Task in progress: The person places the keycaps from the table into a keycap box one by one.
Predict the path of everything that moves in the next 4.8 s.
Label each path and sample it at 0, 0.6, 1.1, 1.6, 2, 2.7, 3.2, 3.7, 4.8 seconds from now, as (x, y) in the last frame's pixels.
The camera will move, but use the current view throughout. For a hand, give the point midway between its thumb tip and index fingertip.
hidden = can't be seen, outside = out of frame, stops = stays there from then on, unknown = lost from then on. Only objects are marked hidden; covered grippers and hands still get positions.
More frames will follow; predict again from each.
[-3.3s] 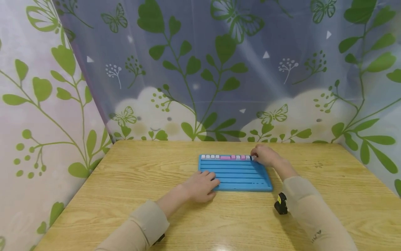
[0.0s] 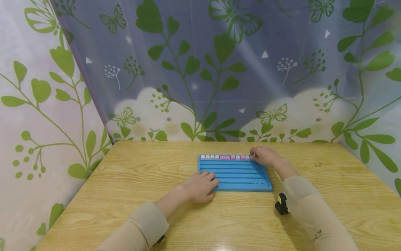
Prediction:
white keycap: hidden hidden hidden (298, 203) (298, 203) hidden hidden (275, 174) (250, 159)
right hand: (249, 155) (248, 155) (259, 155) (275, 169) (287, 182) (290, 199) (285, 187) (269, 173) (246, 157)

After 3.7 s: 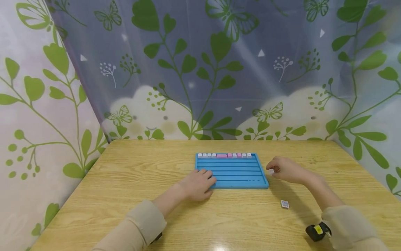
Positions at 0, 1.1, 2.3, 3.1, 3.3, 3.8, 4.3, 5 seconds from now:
white keycap: (271, 172) (247, 157) (219, 155) (209, 157) (208, 157) (203, 158) stops
right hand: (265, 170) (243, 155) (217, 153) (208, 156) (206, 156) (202, 156) stops

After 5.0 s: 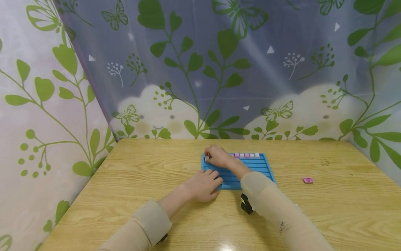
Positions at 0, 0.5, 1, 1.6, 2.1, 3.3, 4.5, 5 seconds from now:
right hand: (206, 157) (205, 156) (205, 156) (205, 156) (205, 156) (224, 155) (280, 198) (285, 204)

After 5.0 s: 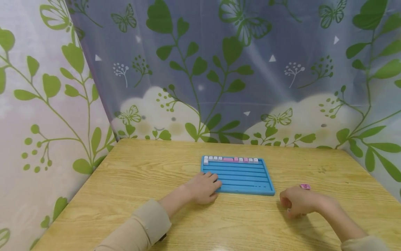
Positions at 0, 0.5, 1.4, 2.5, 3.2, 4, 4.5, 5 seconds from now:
white keycap: (289, 211) (288, 209) (278, 179) (265, 167) (262, 168) (253, 166) (247, 163) (236, 161)
right hand: (283, 208) (284, 206) (269, 180) (259, 167) (256, 168) (247, 166) (242, 163) (233, 160)

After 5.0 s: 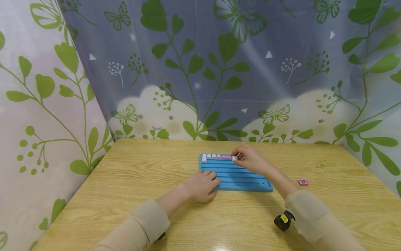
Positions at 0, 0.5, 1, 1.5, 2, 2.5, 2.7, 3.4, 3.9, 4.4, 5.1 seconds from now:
white keycap: (234, 158) (223, 157) (214, 159) (212, 159) stops
right hand: (231, 158) (219, 156) (212, 157) (209, 158) (208, 157) (208, 158) (208, 157) (207, 157) (207, 157) (208, 157) (214, 153)

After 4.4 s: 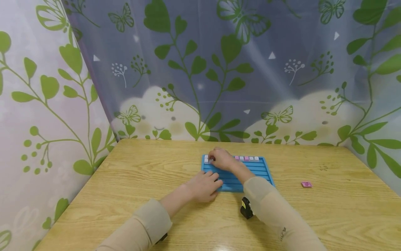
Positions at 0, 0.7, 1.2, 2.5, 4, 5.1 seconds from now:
pink keycap: (306, 184) (306, 184) (306, 184) (306, 184) hidden (292, 162)
right hand: (210, 158) (216, 154) (230, 155) (282, 167) (294, 174) (282, 160)

